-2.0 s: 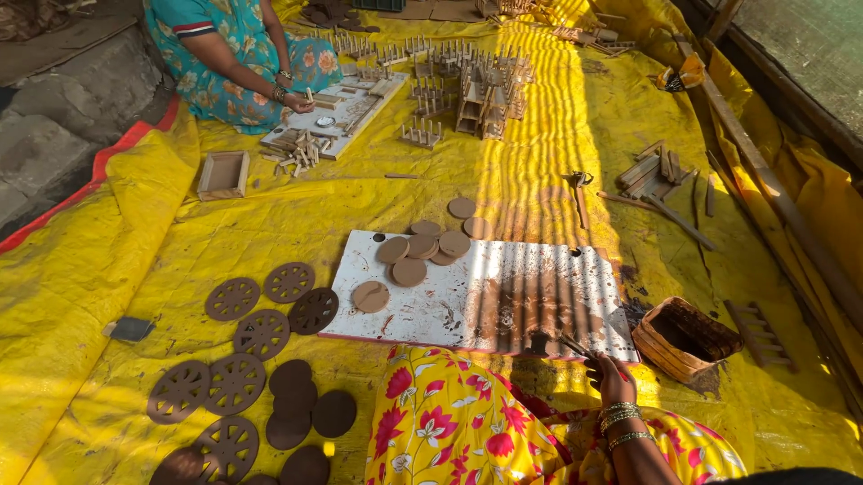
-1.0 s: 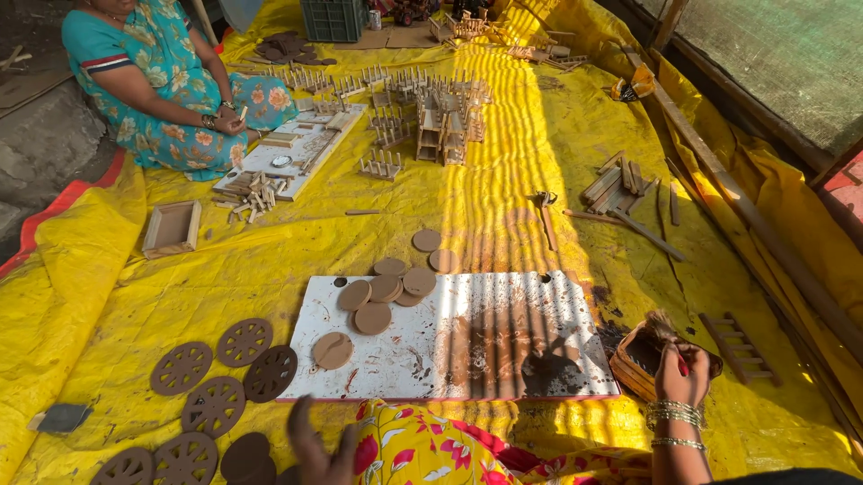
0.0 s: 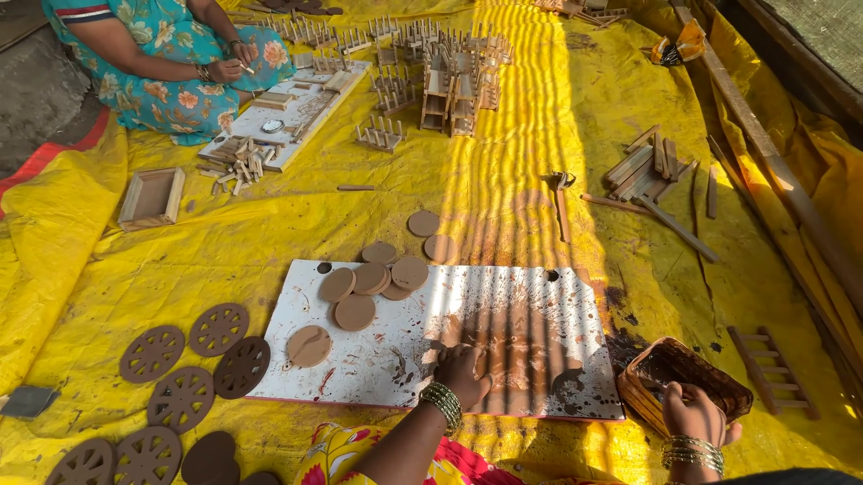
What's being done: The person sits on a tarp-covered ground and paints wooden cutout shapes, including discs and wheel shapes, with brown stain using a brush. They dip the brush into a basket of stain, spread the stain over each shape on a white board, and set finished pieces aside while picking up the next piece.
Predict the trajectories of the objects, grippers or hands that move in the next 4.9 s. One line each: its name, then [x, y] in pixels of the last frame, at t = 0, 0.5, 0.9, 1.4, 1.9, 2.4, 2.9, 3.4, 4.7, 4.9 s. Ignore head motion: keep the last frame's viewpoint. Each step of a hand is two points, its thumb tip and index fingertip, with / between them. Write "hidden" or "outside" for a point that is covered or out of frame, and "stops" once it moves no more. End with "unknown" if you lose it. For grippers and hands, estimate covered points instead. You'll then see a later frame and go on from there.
red-handled paintbrush: [663, 387] [678, 395] [688, 396] [717, 373] [723, 380] [666, 402] [664, 395] [684, 362] [524, 401] [510, 420]
small solid wooden disc: [307, 346] [307, 346] [307, 346] [307, 346] [303, 342] [315, 339] [372, 351] [452, 369] [480, 377] [497, 373]
left hand: [488, 381]/[476, 349] [489, 380]/[480, 352] [489, 379]/[479, 350] [367, 305]/[348, 300] [324, 342]/[271, 352] [339, 341]/[280, 346] [362, 306]/[329, 325] [425, 343]/[458, 345] [465, 355]/[484, 354] [467, 358]/[488, 358]
right hand: [673, 382]/[676, 387] [697, 383]/[701, 392] [715, 391]/[711, 397] [769, 406]/[757, 397] [768, 435]/[746, 416] [678, 395]/[677, 401] [693, 388]/[685, 395] [734, 387]/[714, 379] [532, 418]/[527, 414] [532, 424]/[527, 419]

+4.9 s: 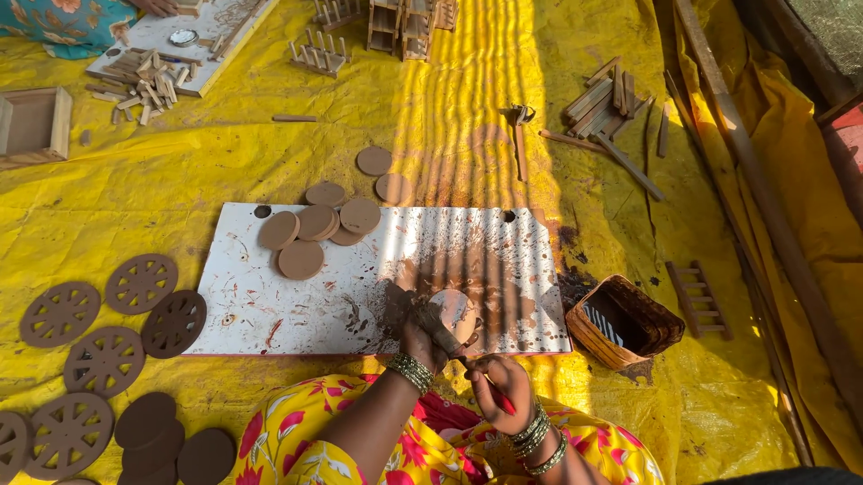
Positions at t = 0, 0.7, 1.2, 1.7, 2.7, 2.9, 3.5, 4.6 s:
red-handled paintbrush: [465, 360] [467, 338] [468, 333] [456, 351] [467, 339] [475, 328] [471, 332] [476, 326]
small solid wooden disc: [453, 317] [419, 297] [426, 298] [425, 298] [410, 299] [418, 309] [432, 307] [428, 312]
left hand: [423, 301]/[444, 300] [388, 285]/[414, 274] [389, 281]/[417, 270] [399, 287]/[424, 279] [392, 274]/[414, 287] [392, 285]/[424, 303] [429, 317]/[408, 310] [429, 317]/[419, 304]
right hand: [486, 362]/[482, 358] [476, 350]/[472, 347] [475, 352]/[472, 346] [477, 355]/[474, 353] [485, 352]/[480, 350] [486, 339]/[483, 337] [474, 342]/[472, 338] [496, 332]/[485, 329]

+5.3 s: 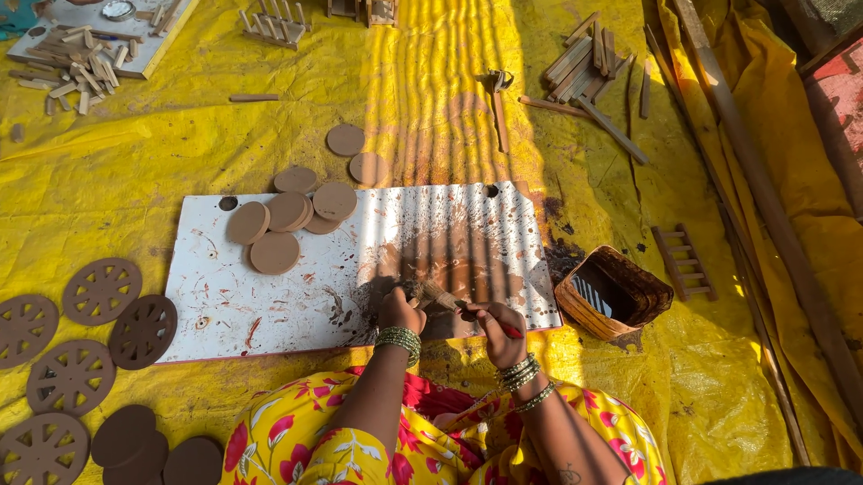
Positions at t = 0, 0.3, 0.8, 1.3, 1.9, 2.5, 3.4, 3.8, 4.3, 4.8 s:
red-handled paintbrush: [464, 309] [462, 306] [457, 310] [470, 298] [454, 306] [469, 290] [452, 299] [445, 308] [458, 297] [463, 290]
left hand: [414, 306]/[404, 299] [414, 307]/[398, 290] [414, 298]/[403, 284] [410, 296]/[399, 282] [412, 295]/[404, 279] [409, 294]/[400, 278] [410, 289]/[400, 275] [411, 301]/[392, 279] [411, 291]/[401, 274] [410, 294]/[395, 274]
right hand: [488, 306]/[478, 307] [480, 306]/[467, 304] [478, 308]/[467, 307] [482, 300]/[468, 301] [474, 304]/[464, 305] [474, 296]/[466, 297] [469, 304]/[460, 300] [463, 309]/[458, 305] [469, 304]/[463, 308] [470, 298]/[464, 303]

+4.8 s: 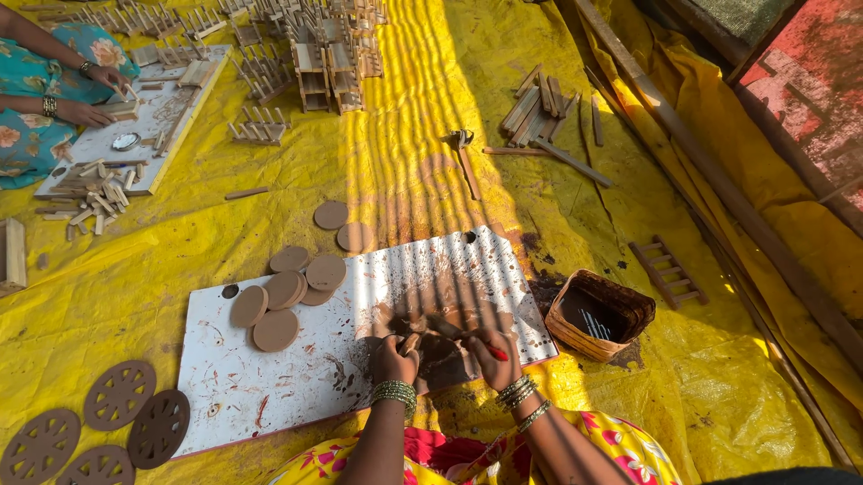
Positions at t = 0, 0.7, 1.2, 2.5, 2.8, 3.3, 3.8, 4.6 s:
right hand: [469, 342]/[465, 348] [471, 336]/[467, 335] [462, 344]/[460, 344] [464, 342]/[461, 343] [465, 343]/[463, 348] [459, 347]/[455, 347] [468, 336]/[468, 331] [465, 349]/[459, 342]

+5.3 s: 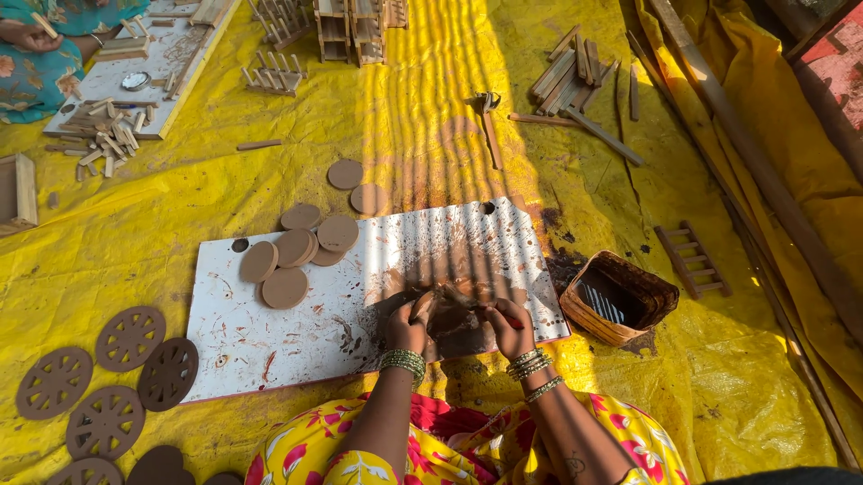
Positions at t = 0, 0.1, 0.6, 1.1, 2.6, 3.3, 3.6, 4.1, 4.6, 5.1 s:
red-handled paintbrush: [477, 304] [474, 311] [468, 311] [459, 326] [477, 305] [453, 326] [448, 324] [458, 322] [450, 328] [460, 327]
left hand: [427, 309]/[418, 299] [426, 310]/[412, 297] [423, 314]/[409, 299] [421, 312]/[405, 299] [413, 305]/[410, 297] [403, 304]/[401, 293] [409, 299]/[407, 288] [413, 295]/[413, 284] [408, 300]/[408, 287] [411, 304]/[413, 293]
right hand: [485, 310]/[478, 308] [481, 314]/[473, 312] [475, 320]/[469, 315] [474, 329]/[467, 326] [482, 309]/[473, 305] [459, 325]/[452, 320] [461, 325]/[452, 317] [464, 322]/[462, 332] [468, 324]/[456, 323] [477, 326]/[464, 325]

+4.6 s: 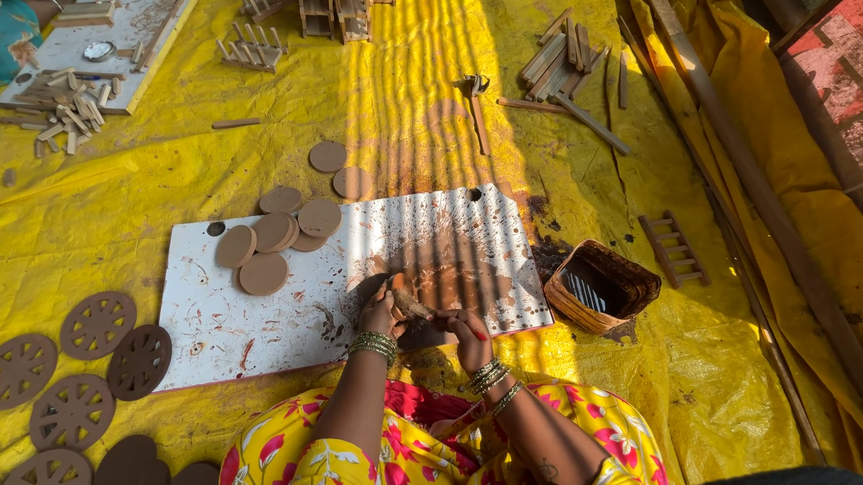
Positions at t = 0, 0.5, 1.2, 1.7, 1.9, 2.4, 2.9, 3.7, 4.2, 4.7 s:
red-handled paintbrush: [434, 315] [444, 314] [440, 324] [441, 327] [438, 328] [438, 322] [438, 304] [451, 303] [472, 287] [444, 311]
left hand: [392, 287]/[392, 274] [395, 291]/[397, 279] [391, 290]/[394, 285] [391, 291]/[394, 286] [392, 290]/[394, 285] [399, 292]/[403, 297] [400, 293]/[398, 302] [400, 296]/[378, 291] [395, 287]/[384, 275] [387, 269]/[393, 271]
right hand: [452, 311]/[440, 311] [461, 313]/[448, 312] [454, 321]/[446, 324] [447, 332]/[445, 337] [447, 333]/[439, 332] [444, 329]/[439, 323] [448, 313]/[444, 300] [457, 310]/[457, 311] [474, 292]/[475, 284] [453, 307]/[449, 311]

